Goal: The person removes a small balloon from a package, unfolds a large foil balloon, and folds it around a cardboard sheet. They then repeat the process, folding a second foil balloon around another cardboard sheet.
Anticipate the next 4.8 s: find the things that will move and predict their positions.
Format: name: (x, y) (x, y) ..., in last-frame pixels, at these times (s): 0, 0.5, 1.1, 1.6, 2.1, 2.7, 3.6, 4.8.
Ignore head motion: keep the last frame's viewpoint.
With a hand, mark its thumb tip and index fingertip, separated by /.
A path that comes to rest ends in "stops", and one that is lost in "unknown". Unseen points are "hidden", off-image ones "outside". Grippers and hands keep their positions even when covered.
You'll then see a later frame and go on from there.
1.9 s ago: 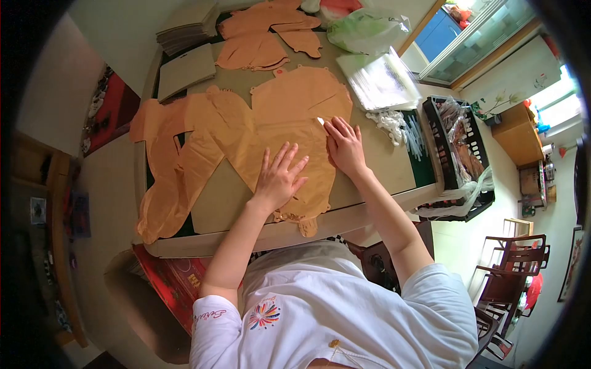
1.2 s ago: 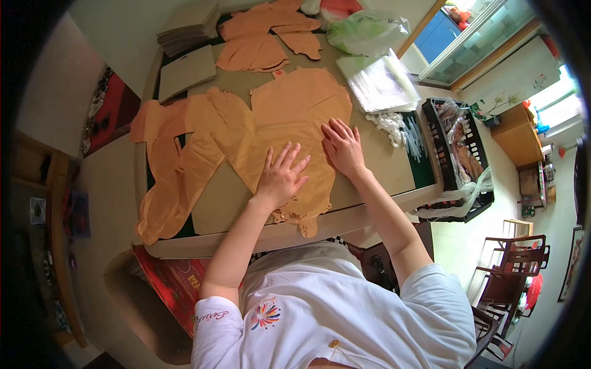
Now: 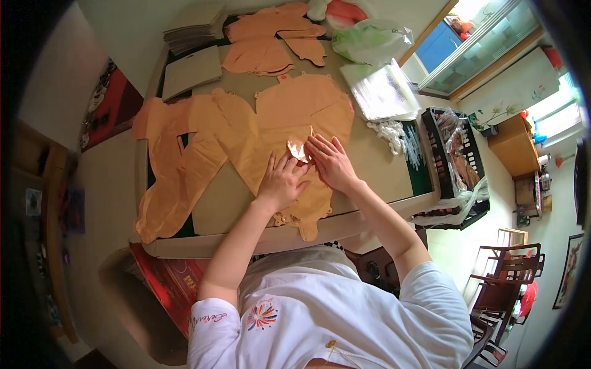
left hand: (306, 183)/(309, 163) (310, 146)/(310, 132) (305, 143)/(305, 127) stops
right hand: (317, 161)/(309, 143) (317, 159)/(309, 144) (327, 99)/(337, 100) (321, 91)/(335, 85) (305, 61)/(301, 63) (308, 111)/(306, 108) (316, 109)/(311, 96) (317, 122)/(313, 107)

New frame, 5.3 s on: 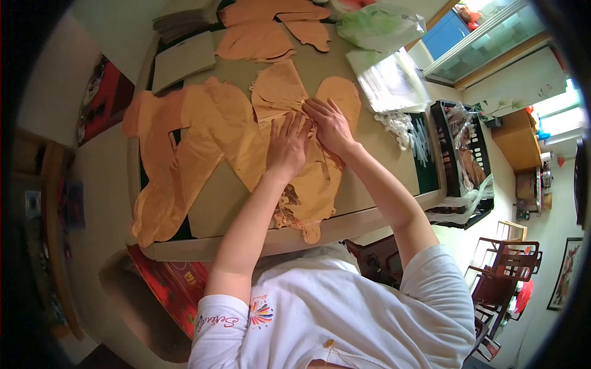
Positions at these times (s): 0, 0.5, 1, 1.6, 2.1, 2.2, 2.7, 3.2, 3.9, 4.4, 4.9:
left hand: (307, 138)/(308, 120) (306, 138)/(306, 120) (305, 139)/(306, 121) (306, 138)/(306, 121) (305, 138)/(305, 120) (306, 139)/(306, 120) (305, 140)/(307, 125) (307, 141)/(307, 121) (313, 141)/(306, 121) (282, 132)/(282, 118) (304, 143)/(302, 126)
right hand: (316, 121)/(306, 106) (342, 123)/(352, 118) (350, 118)/(360, 116) (352, 113)/(357, 109) (334, 101)/(340, 85) (335, 97)/(339, 78) (334, 107)/(330, 91) (327, 139)/(325, 115) (316, 127)/(313, 107) (315, 132)/(308, 114) (317, 133)/(309, 116)

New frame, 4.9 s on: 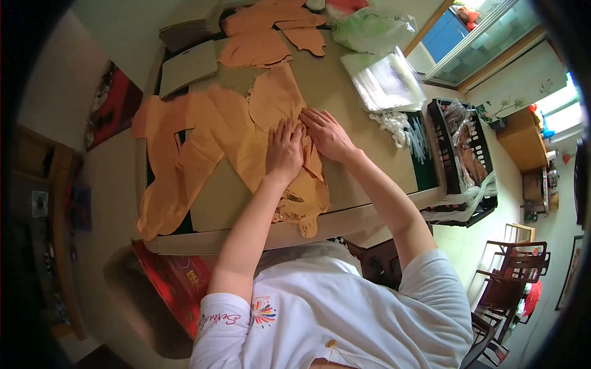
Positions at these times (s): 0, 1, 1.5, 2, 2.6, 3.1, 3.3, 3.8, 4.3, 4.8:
left hand: (300, 142)/(298, 125) (299, 141)/(299, 124) (295, 112)/(300, 97) (294, 87)/(297, 73) (292, 89)/(294, 75) (215, 129)/(210, 122) (213, 136)/(216, 136) (254, 115)/(253, 112) (289, 132)/(279, 114) (285, 132)/(273, 113)
right hand: (312, 131)/(304, 115) (306, 126)/(302, 108) (307, 126)/(303, 109) (306, 127)/(303, 107) (306, 127)/(303, 108) (305, 128)/(303, 108) (304, 128)/(303, 110) (303, 127)/(302, 110) (305, 126)/(303, 109) (290, 120)/(288, 105)

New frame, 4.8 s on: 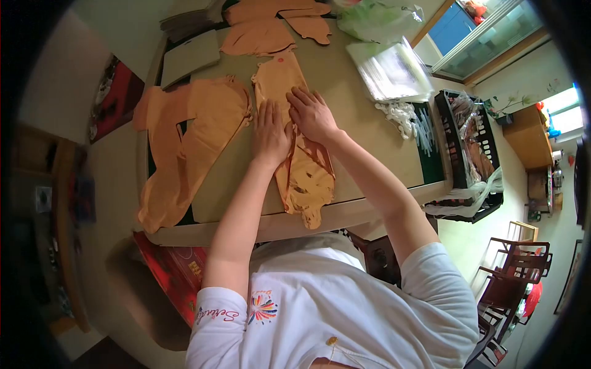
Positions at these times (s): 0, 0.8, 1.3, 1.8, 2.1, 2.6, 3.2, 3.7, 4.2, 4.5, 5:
left hand: (288, 121)/(276, 102) (278, 127)/(269, 109) (282, 203)/(275, 169) (290, 159)/(272, 134) (288, 163)/(274, 133) (282, 199)/(288, 167) (287, 127)/(269, 105) (289, 162)/(279, 135) (279, 209)/(274, 175) (278, 151)/(270, 125) (274, 106)/(266, 89)

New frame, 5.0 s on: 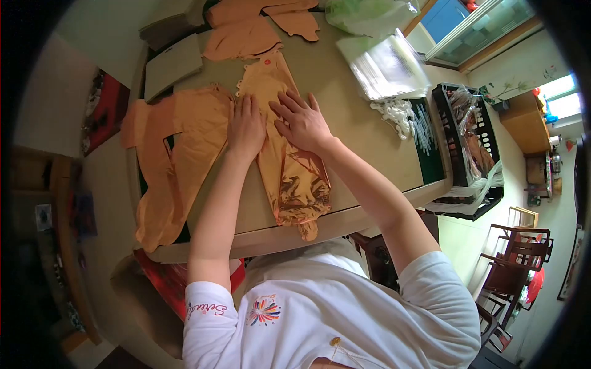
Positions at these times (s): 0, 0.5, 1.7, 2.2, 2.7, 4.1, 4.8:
large rose-gold foil balloon: (284, 143) (286, 144) (261, 97) stops
grey cardboard sheet: (173, 65) (173, 65) (176, 61) (176, 55) (280, 158) (290, 153) (291, 156)
left hand: (263, 114)/(252, 96) (283, 138)/(272, 116) (182, 81)/(186, 71) (178, 63)/(179, 57) (296, 183)/(293, 155) (249, 149)/(243, 127) (267, 145)/(266, 121)
right hand: (278, 123)/(275, 103) (282, 122)/(275, 102) (339, 146)/(333, 126) (339, 140)/(333, 125) (317, 147)/(321, 113) (336, 151)/(337, 140) (287, 169)/(276, 150)

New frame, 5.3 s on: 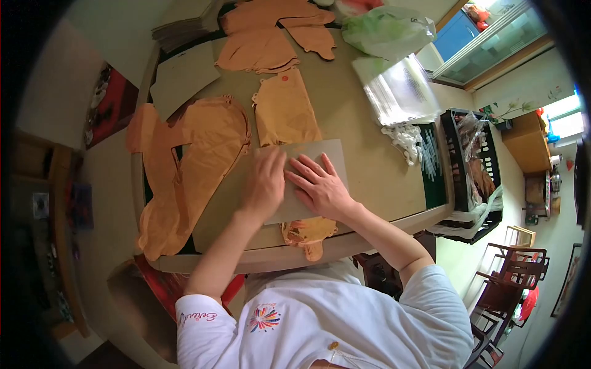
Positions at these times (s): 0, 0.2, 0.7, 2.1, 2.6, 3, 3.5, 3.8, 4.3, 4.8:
large rose-gold foil balloon: (289, 132) (289, 132) (289, 132) (283, 133) (300, 192) (292, 190) (288, 130) (296, 188) (300, 196) (298, 200)
left hand: (283, 174)/(282, 152) (292, 202)/(288, 174) (295, 197)/(289, 173) (293, 200)/(288, 173) (295, 204)/(296, 177) (294, 201)/(290, 177) (291, 198)/(291, 173) (283, 203)/(282, 180) (295, 205)/(287, 177) (271, 193)/(268, 172)
right hand: (298, 192)/(290, 173) (299, 193)/(292, 172) (298, 172)/(287, 152) (317, 118)/(312, 116) (290, 148)/(274, 133) (330, 163)/(306, 141) (301, 121)/(301, 119) (322, 150)/(312, 143) (278, 167)/(266, 147) (284, 169)/(271, 154)

